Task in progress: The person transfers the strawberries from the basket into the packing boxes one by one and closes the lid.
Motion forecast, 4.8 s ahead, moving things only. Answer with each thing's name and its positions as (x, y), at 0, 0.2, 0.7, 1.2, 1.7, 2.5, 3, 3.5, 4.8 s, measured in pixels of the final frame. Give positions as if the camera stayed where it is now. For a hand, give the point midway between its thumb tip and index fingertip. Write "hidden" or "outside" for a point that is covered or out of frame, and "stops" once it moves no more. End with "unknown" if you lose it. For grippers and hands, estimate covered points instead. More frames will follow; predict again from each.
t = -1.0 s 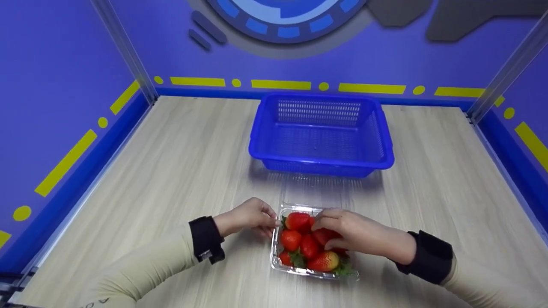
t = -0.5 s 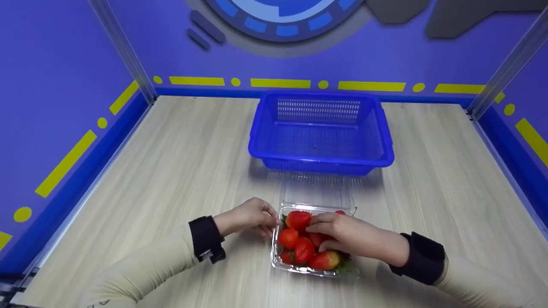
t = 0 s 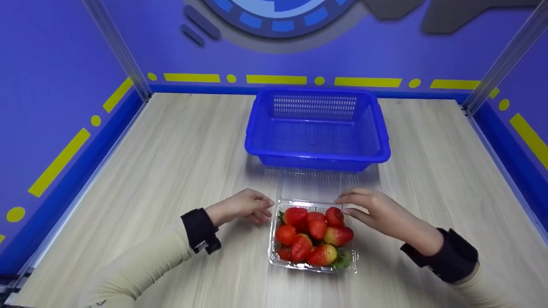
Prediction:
clear plastic clamshell box: (313, 236) (313, 236) (311, 236) (310, 248) (309, 223) (309, 203) stops
red strawberry: (317, 228) (317, 228) (317, 228) (315, 240) (313, 215) (314, 193) stops
left hand: (276, 208) (275, 195) (282, 190) (282, 196) (283, 175) (281, 182) (280, 194) (279, 198) (281, 227)
right hand: (342, 209) (356, 191) (352, 197) (350, 202) (349, 184) (349, 188) (347, 201) (346, 204) (353, 225)

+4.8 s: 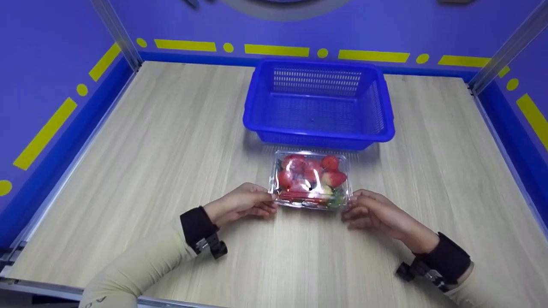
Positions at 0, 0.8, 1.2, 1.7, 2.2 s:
left hand: (280, 204) (325, 209) (326, 214) (325, 214) (285, 190)

